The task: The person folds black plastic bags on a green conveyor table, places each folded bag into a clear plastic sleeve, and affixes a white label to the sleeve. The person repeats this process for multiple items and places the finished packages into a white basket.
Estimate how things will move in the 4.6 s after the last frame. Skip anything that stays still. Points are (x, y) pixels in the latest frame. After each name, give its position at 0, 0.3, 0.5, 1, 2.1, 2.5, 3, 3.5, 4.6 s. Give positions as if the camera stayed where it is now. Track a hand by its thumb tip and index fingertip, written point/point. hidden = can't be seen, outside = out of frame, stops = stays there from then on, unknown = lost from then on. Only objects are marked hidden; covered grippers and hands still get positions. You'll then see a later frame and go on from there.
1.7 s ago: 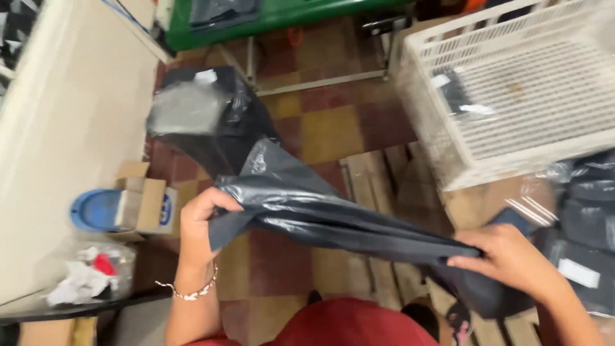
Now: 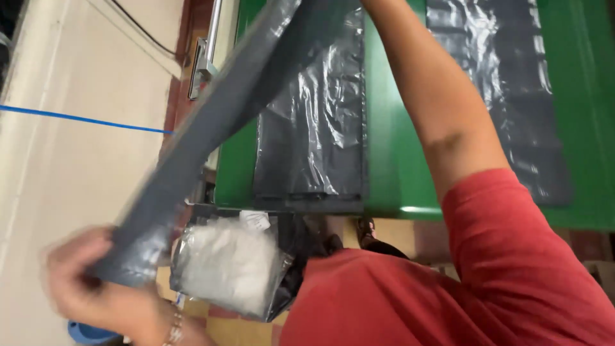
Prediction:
black plastic bags: (226, 120) (286, 103) (311, 108) (312, 103) (307, 114) (314, 126) (331, 153) (327, 120) (324, 168)
left hand: (120, 231)/(114, 245) (296, 221)/(305, 211) (333, 205)/(340, 198) (334, 131)/(323, 116) (315, 230)/(301, 190) (290, 202)/(294, 196) (307, 221)/(311, 216) (298, 79)/(294, 79) (298, 247)/(304, 253)

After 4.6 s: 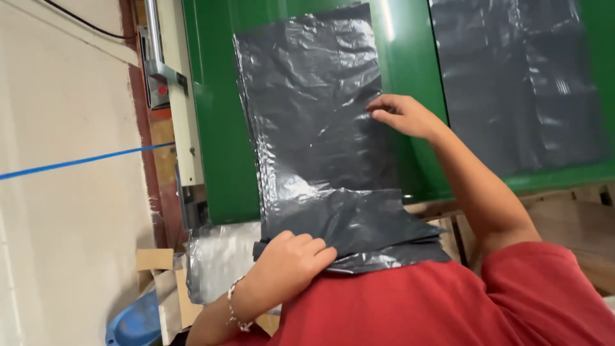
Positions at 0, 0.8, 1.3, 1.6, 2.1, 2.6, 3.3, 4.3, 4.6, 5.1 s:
black plastic bags: (322, 149) (316, 96) (308, 93) (308, 93) (308, 93) (308, 93) (308, 93) (308, 93) (313, 93) (312, 96)
black plastic bags: (519, 77) (519, 77) (481, 71) (496, 57) (494, 88) (468, 70) (496, 88) (489, 99) (501, 94) (501, 94)
left hand: (312, 255)/(321, 261) (304, 63)/(303, 35) (476, 201)/(480, 152) (477, 164)/(480, 151) (461, 62)/(449, 70) (440, 22)/(424, 16) (420, 45)/(471, 51) (419, 114)/(410, 89) (295, 74)/(292, 43) (296, 73)/(290, 35)
right hand: (374, 114)/(368, 111) (444, 126)/(453, 110) (561, 135)/(582, 144) outside outside outside (576, 54)/(580, 44) (508, 59)/(539, 22) (360, 66)/(358, 29) (350, 75)/(347, 61)

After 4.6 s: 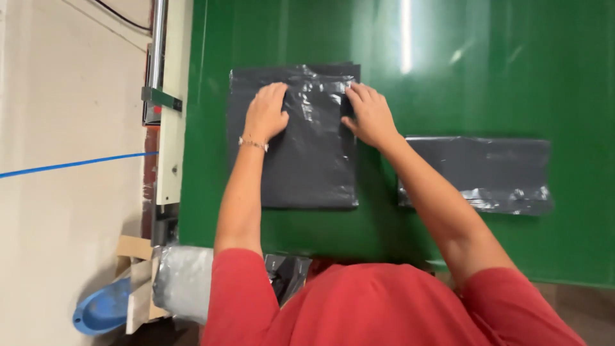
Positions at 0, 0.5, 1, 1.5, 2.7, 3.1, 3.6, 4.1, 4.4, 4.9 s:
black plastic bags: (298, 137) (295, 140) (287, 127) (287, 123) (274, 152) (277, 162) (285, 164) (302, 184) (319, 185) (312, 187)
left hand: (285, 116)/(286, 87) (284, 116)/(284, 82) (278, 93)/(267, 71) (265, 163)/(244, 135) (203, 122)/(238, 132) (242, 148)/(222, 130) (267, 188)/(247, 151) (279, 231)/(274, 227) (282, 180)/(281, 175) (387, 216)/(399, 195)
right hand: (346, 122)/(347, 89) (336, 127)/(333, 116) (329, 96)/(329, 81) (309, 161)/(318, 126) (330, 166)/(321, 162) (311, 196)/(309, 166) (304, 170)/(321, 135) (283, 235)/(277, 214) (332, 201)/(328, 203) (434, 212)/(443, 189)

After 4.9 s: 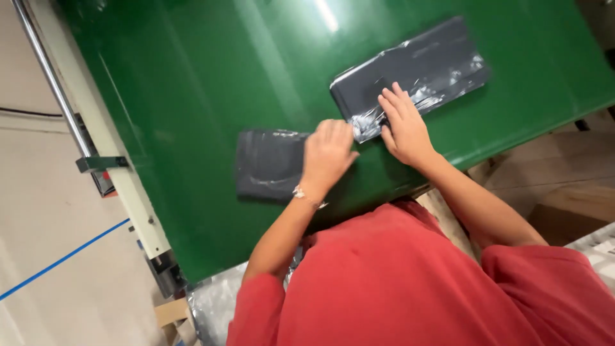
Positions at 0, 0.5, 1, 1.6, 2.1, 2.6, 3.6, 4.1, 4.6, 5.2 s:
black plastic bags: (411, 79) (410, 103) (413, 94) (414, 94) (274, 160) (300, 162) (313, 150) (316, 165) (314, 186) (385, 167)
clear plastic sleeve: hidden hidden hidden hidden hidden hidden hidden (234, 310) (223, 337) (259, 181)
left hand: (350, 155)/(346, 129) (415, 154)/(407, 146) (393, 86)/(382, 83) (382, 107)/(367, 99) (248, 147)/(231, 152) (272, 171)/(245, 166) (245, 320)/(248, 318) (248, 293)/(249, 292) outside (314, 164)/(296, 159)
right hand: (383, 127)/(377, 101) (406, 158)/(395, 134) (439, 100)/(433, 97) (420, 95)/(410, 51) (287, 157)/(280, 140) (284, 178)/(265, 156) (289, 171)/(284, 158) (303, 178)/(295, 164) (301, 197)/(287, 182) (384, 163)/(371, 140)

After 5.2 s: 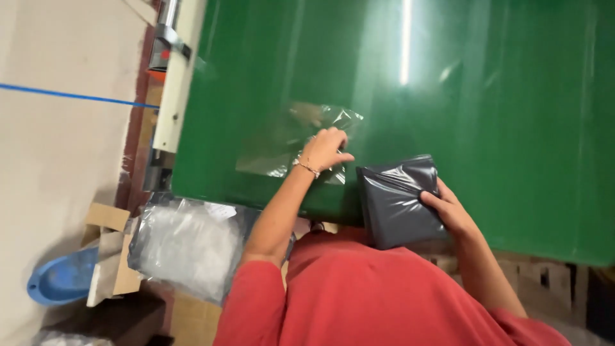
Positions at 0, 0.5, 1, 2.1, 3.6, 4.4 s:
black plastic bags: (402, 202) (391, 172) (380, 165) (339, 183) (339, 126) (346, 214)
clear plastic sleeve: (298, 142) (291, 118) (292, 121) (310, 112) (309, 94) (330, 214)
left hand: (353, 158)/(341, 145) (343, 142)/(337, 138) (333, 142)/(325, 136) (360, 132)/(359, 131) (392, 204)/(383, 140) (330, 234)/(316, 206)
right hand: (417, 192)/(416, 169) (409, 164)/(408, 146) (394, 158)/(395, 139) (342, 160)/(345, 150) (376, 139)/(367, 130) (349, 222)/(335, 201)

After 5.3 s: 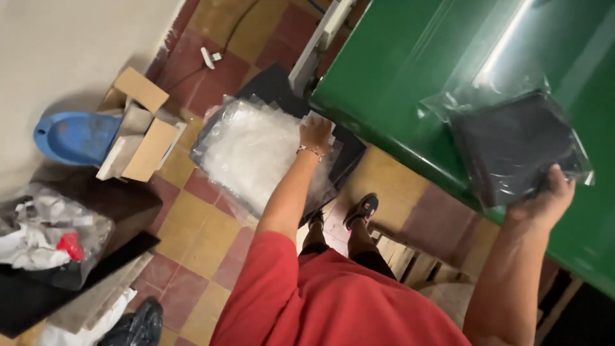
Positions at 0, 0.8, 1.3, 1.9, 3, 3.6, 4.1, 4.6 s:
black plastic bags: (514, 149) (542, 172) (542, 167) (582, 186) outside outside outside outside
clear plastic sleeve: (507, 139) (540, 157) (540, 153) (582, 171) outside outside outside outside
white label: hidden hidden (321, 133) (319, 137) outside (601, 282) (574, 204) (564, 204)
left hand: (333, 148)/(327, 122) (316, 127)/(316, 131) (324, 142)/(308, 129) (309, 133)/(311, 134) outside (599, 273)/(596, 276) (573, 199)/(580, 198) (570, 194)/(576, 184)
right hand: (548, 170)/(560, 152) (571, 194)/(571, 186) (567, 188)/(567, 182) (596, 207)/(593, 203) outside outside (612, 130)/outside (557, 204)/(563, 203)

